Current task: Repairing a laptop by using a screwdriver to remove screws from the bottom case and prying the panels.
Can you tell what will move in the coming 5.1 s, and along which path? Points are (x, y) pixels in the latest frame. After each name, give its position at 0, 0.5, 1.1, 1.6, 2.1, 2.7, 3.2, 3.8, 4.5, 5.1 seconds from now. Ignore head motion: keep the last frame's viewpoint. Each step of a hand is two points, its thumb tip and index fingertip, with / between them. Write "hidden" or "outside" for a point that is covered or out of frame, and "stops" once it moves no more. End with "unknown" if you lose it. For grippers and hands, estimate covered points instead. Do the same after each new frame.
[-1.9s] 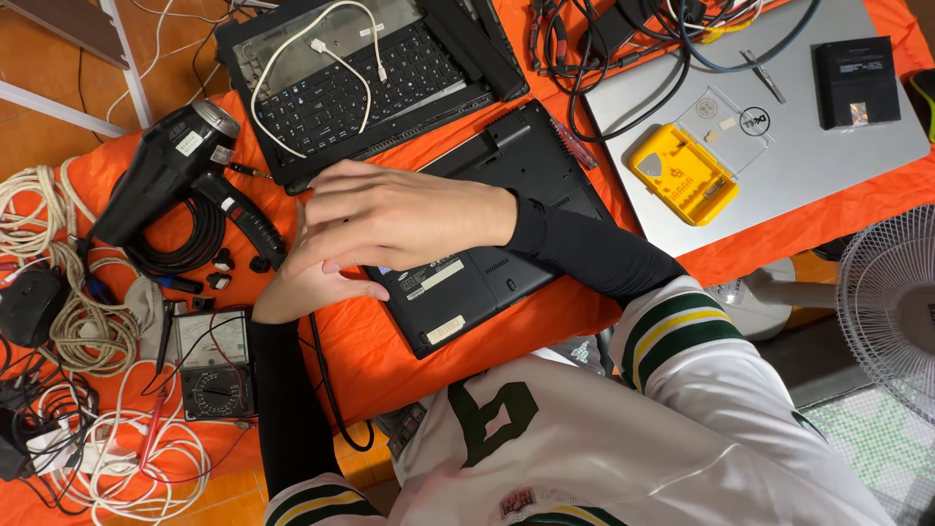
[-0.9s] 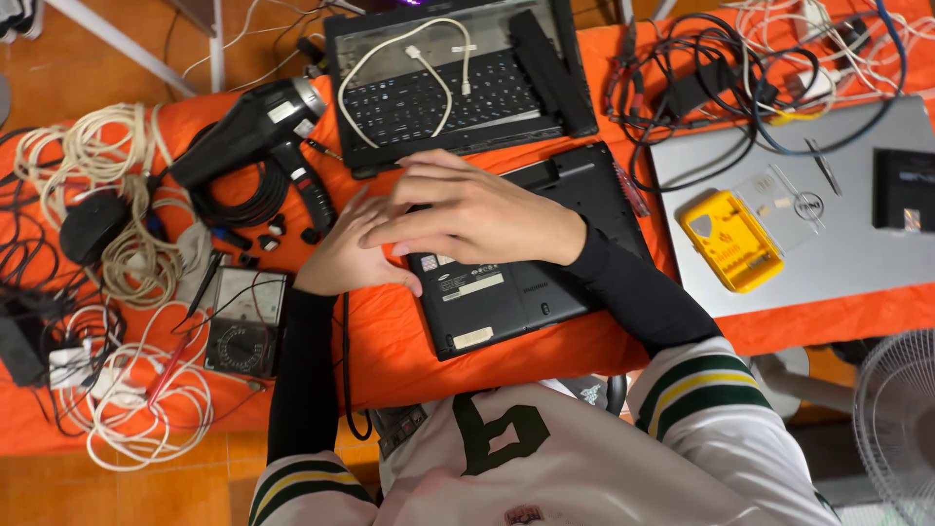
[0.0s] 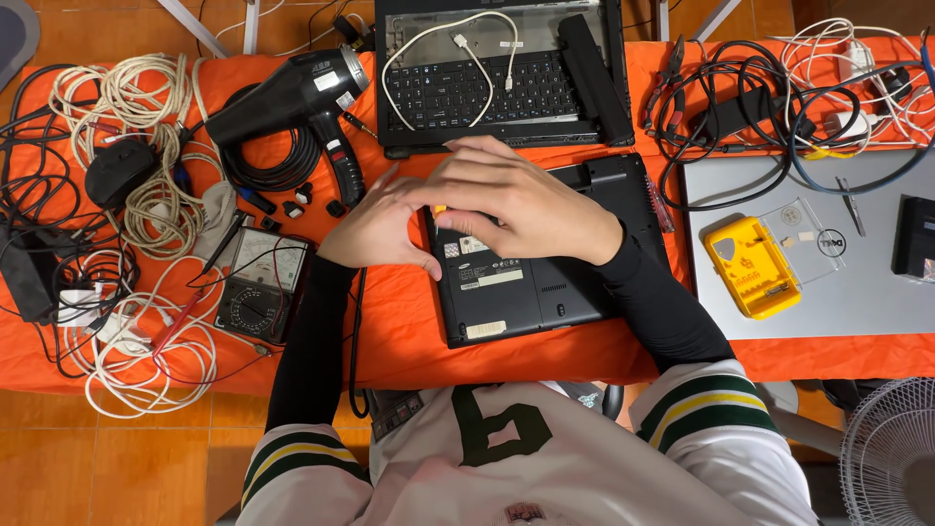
left hand: (436, 282)/(443, 199) (443, 290)/(446, 197) (450, 289)/(455, 200) (450, 286)/(454, 193) (450, 283)/(451, 204) (456, 284)/(457, 186) (456, 282)/(457, 187) (458, 282)/(459, 182) (457, 280)/(459, 189) (457, 279)/(453, 201)
right hand: (440, 230)/(410, 203) (448, 227)/(426, 196) (450, 240)/(426, 212) (448, 233)/(421, 203) (448, 235)/(421, 199) (452, 228)/(428, 194) (449, 221)/(424, 191) stops

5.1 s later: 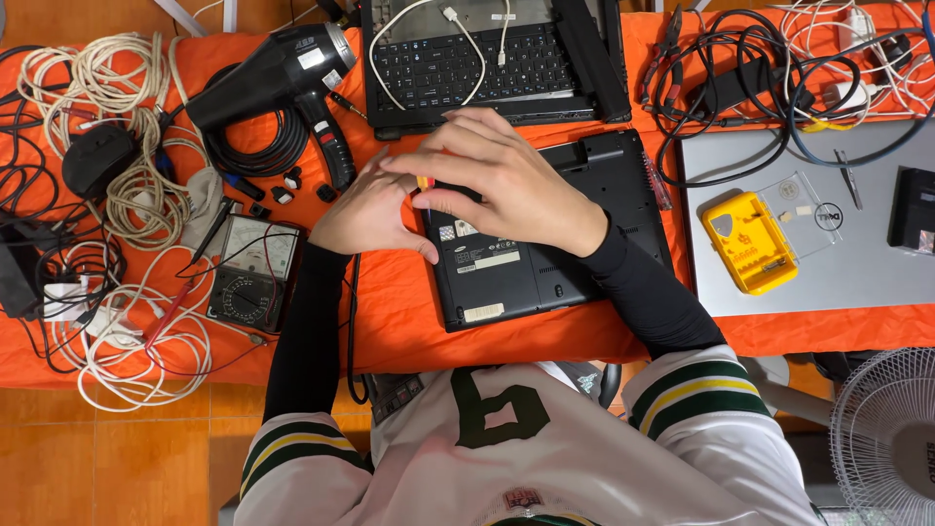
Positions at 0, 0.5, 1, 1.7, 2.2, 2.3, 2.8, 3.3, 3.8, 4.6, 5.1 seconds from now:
yellow and red screwdriver: (425, 183) (423, 184) (422, 186) (417, 196) (417, 200) (416, 199) (420, 199) (431, 190) (524, 137) (917, 272) (889, 285)
left hand: (436, 265)/(431, 185) (435, 264)/(433, 171) (433, 264)/(430, 178) (436, 269)/(432, 164) (434, 281)/(434, 177) (431, 279)/(437, 185) (439, 284)/(432, 187) (437, 287)/(433, 192) (440, 279)/(441, 186) (444, 267)/(449, 177) (439, 271)/(444, 181)
right hand: (420, 205)/(392, 165) (421, 203)/(389, 166) (418, 207)/(388, 166) (417, 215)/(386, 176) (417, 214)/(388, 180) (413, 222)/(391, 186) (428, 208)/(403, 180) (442, 193)/(426, 166) (538, 138)/(543, 126) outside (934, 303)/outside

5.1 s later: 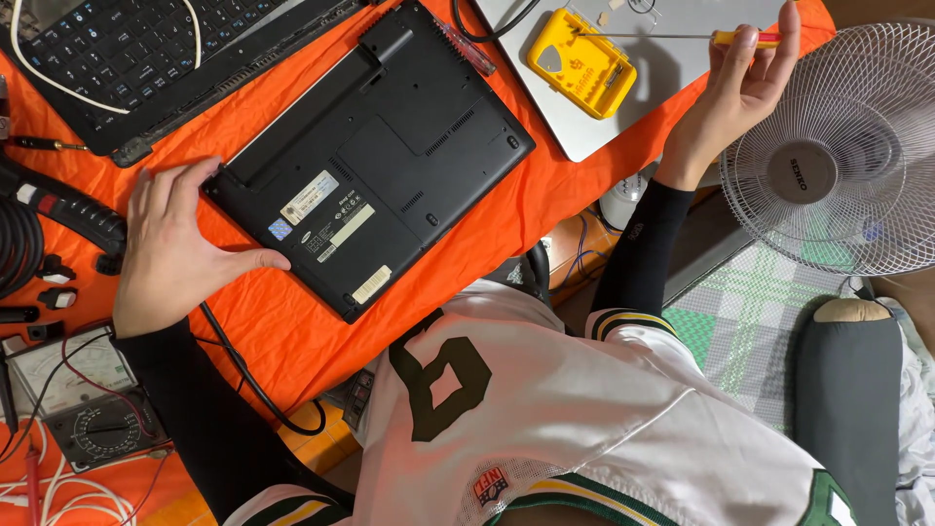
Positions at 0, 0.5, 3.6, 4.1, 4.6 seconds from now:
yellow and red screwdriver: (709, 37) (687, 31) hidden hidden outside
left hand: (283, 266)/(210, 162) (276, 260)/(193, 156) (308, 242)/(259, 178) (294, 240)/(245, 183) (350, 214)/(280, 148)
right hand: (748, 39)/(795, 10) (735, 35)/(739, 25) unknown

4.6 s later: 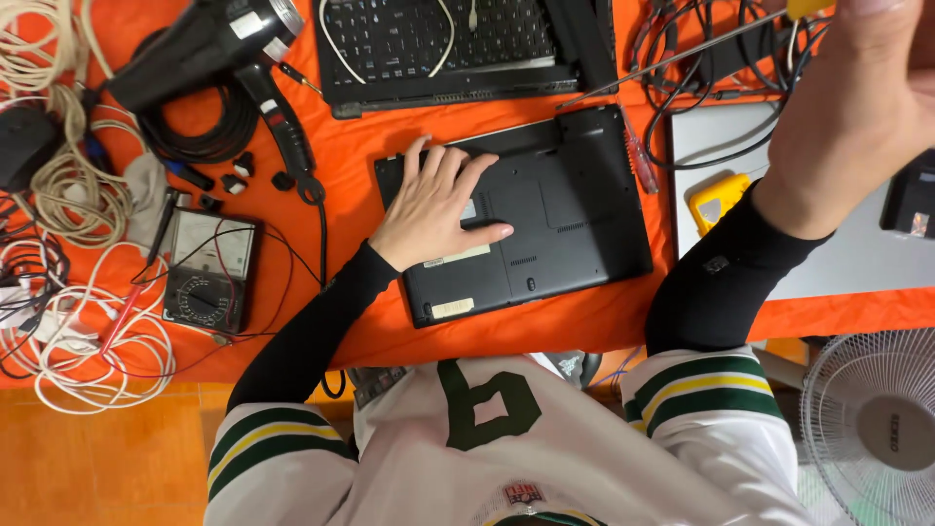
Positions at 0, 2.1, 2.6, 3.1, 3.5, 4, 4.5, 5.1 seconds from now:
yellow and red screwdriver: (760, 22) (562, 137) (440, 287) (434, 318) (427, 345) (414, 323) (421, 312) (419, 323)
right hand: (868, 6)/(837, 18) (696, 130)/(702, 118) (433, 295)/(436, 265) (435, 333)/(412, 343) (459, 359)/(415, 388) (455, 345)/(394, 364) (428, 343)/(392, 367) (430, 361)/(402, 361)

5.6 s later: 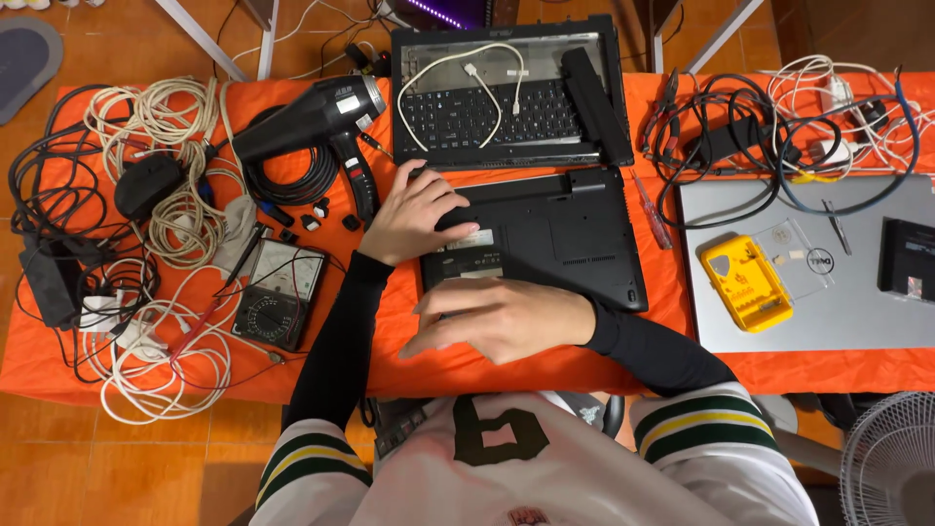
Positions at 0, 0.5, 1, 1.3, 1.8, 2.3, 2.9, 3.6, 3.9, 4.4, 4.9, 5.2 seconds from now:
left hand: (474, 230)/(461, 204) (476, 226)/(463, 200) (466, 222)/(464, 201) (467, 223)/(459, 203) (464, 224)/(455, 203) (462, 226)/(455, 193) (462, 227)/(454, 175) (462, 226)/(452, 166) (462, 227)/(452, 165) (462, 227)/(452, 166) (461, 227)/(452, 170) (462, 227)/(453, 182)
right hand: (459, 338)/(412, 354) (446, 343)/(418, 334) (475, 310)/(423, 310) (449, 340)/(412, 333) (469, 330)/(423, 336) (469, 344)/(422, 358) (459, 335)/(422, 341) (465, 323)/(418, 332) (449, 352)/(418, 342) (450, 353)/(419, 341) (449, 338)/(416, 337) (452, 331)/(416, 332)

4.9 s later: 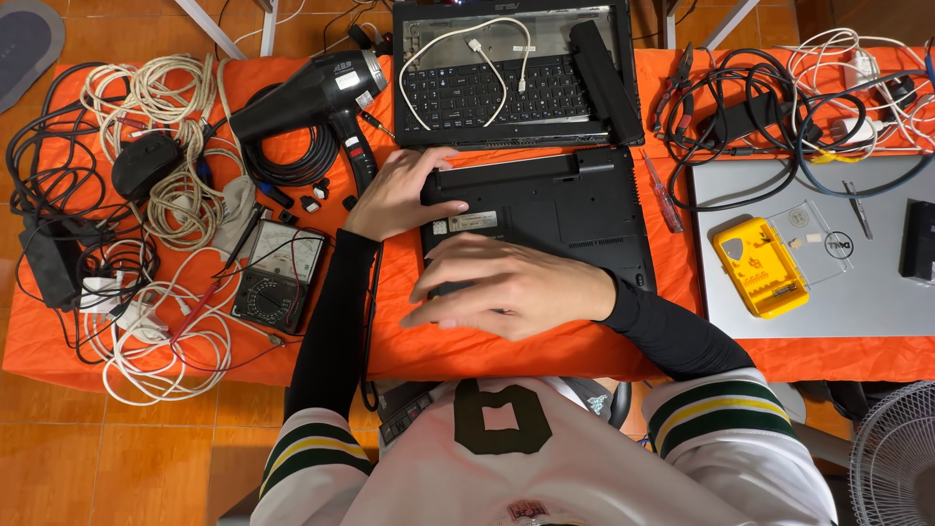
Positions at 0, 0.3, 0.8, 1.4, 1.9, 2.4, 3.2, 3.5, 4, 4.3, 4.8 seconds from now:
left hand: (465, 212)/(455, 153) (466, 212)/(457, 166) (466, 213)/(456, 173) (466, 212)/(456, 173) (466, 212)/(456, 173) (467, 211)/(457, 173) (464, 210)/(455, 173) (465, 210)/(457, 172) (464, 211)/(454, 178) stops

